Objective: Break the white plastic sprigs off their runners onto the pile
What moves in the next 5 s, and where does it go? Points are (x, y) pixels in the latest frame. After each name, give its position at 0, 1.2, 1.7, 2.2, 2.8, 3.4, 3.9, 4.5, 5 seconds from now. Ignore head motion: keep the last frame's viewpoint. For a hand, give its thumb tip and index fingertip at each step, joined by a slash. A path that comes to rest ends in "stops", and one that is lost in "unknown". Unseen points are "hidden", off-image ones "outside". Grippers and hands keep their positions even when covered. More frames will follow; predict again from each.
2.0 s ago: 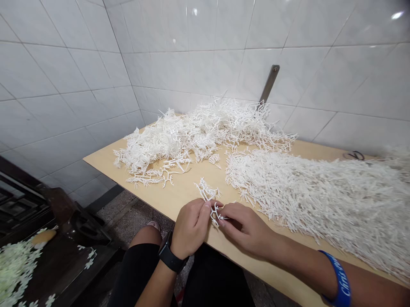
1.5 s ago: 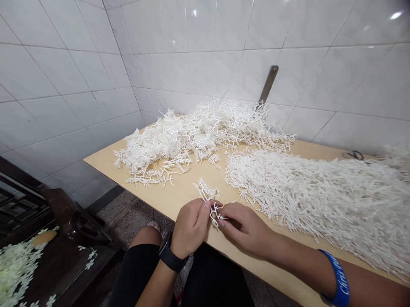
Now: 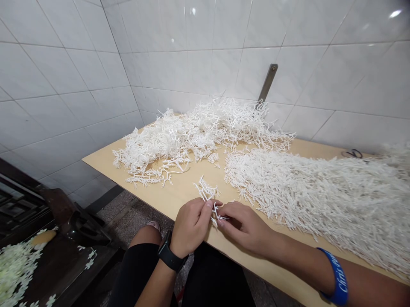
right hand: (218, 221)/(221, 229) (219, 221)/(221, 229) (219, 221)/(217, 224) (218, 222)/(223, 231) (216, 223)/(223, 231) (214, 224)/(225, 229) (214, 226)/(225, 230) (217, 219)/(231, 234) (216, 231)/(232, 246)

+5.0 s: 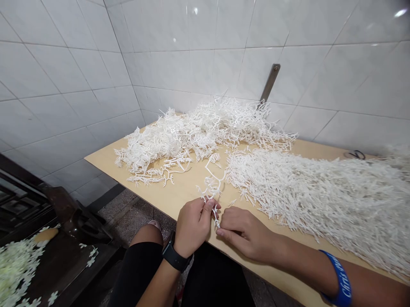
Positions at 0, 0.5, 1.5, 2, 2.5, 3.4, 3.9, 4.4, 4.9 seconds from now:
left hand: (213, 198)/(221, 207) (210, 197)/(219, 203) (215, 200)/(223, 204) (213, 198)/(222, 203) (215, 200)/(223, 205) (216, 200)/(224, 206) (215, 199)/(221, 211) (216, 202)/(225, 199) (215, 201)/(224, 202)
right hand: (217, 230)/(232, 245) (219, 226)/(229, 238) (219, 218)/(220, 228) (219, 220)/(220, 229) (220, 220)/(225, 232) (218, 226)/(213, 222) (221, 224)/(215, 217) (220, 233)/(205, 222) (221, 229)/(209, 230)

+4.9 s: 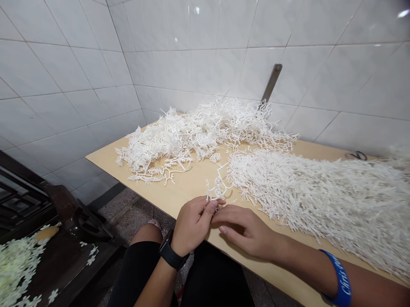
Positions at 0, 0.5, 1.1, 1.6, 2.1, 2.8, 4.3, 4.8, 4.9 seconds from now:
left hand: (216, 201)/(225, 201) (216, 201)/(221, 214) (215, 201)/(223, 208) (216, 202)/(224, 209) (216, 202)/(222, 213) (217, 202)/(221, 213) (218, 203)/(218, 216) stops

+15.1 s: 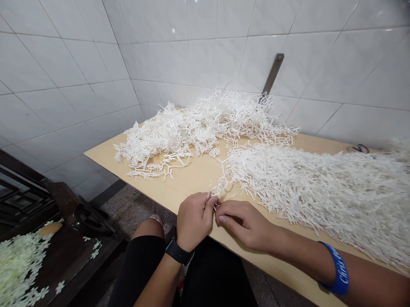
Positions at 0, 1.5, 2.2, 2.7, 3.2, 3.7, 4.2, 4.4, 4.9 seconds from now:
white plastic runner with sprigs: (222, 185) (213, 181) (215, 181) (215, 180) (213, 180) (214, 179) (221, 184) (224, 187) (218, 190)
right hand: (220, 217)/(222, 229) (219, 219)/(214, 227) (223, 217)/(215, 228) (223, 218)/(215, 229) (239, 197)/(225, 190) (228, 209)/(217, 205) (220, 215)/(213, 210) (220, 211)/(215, 210) (224, 210)/(220, 218)

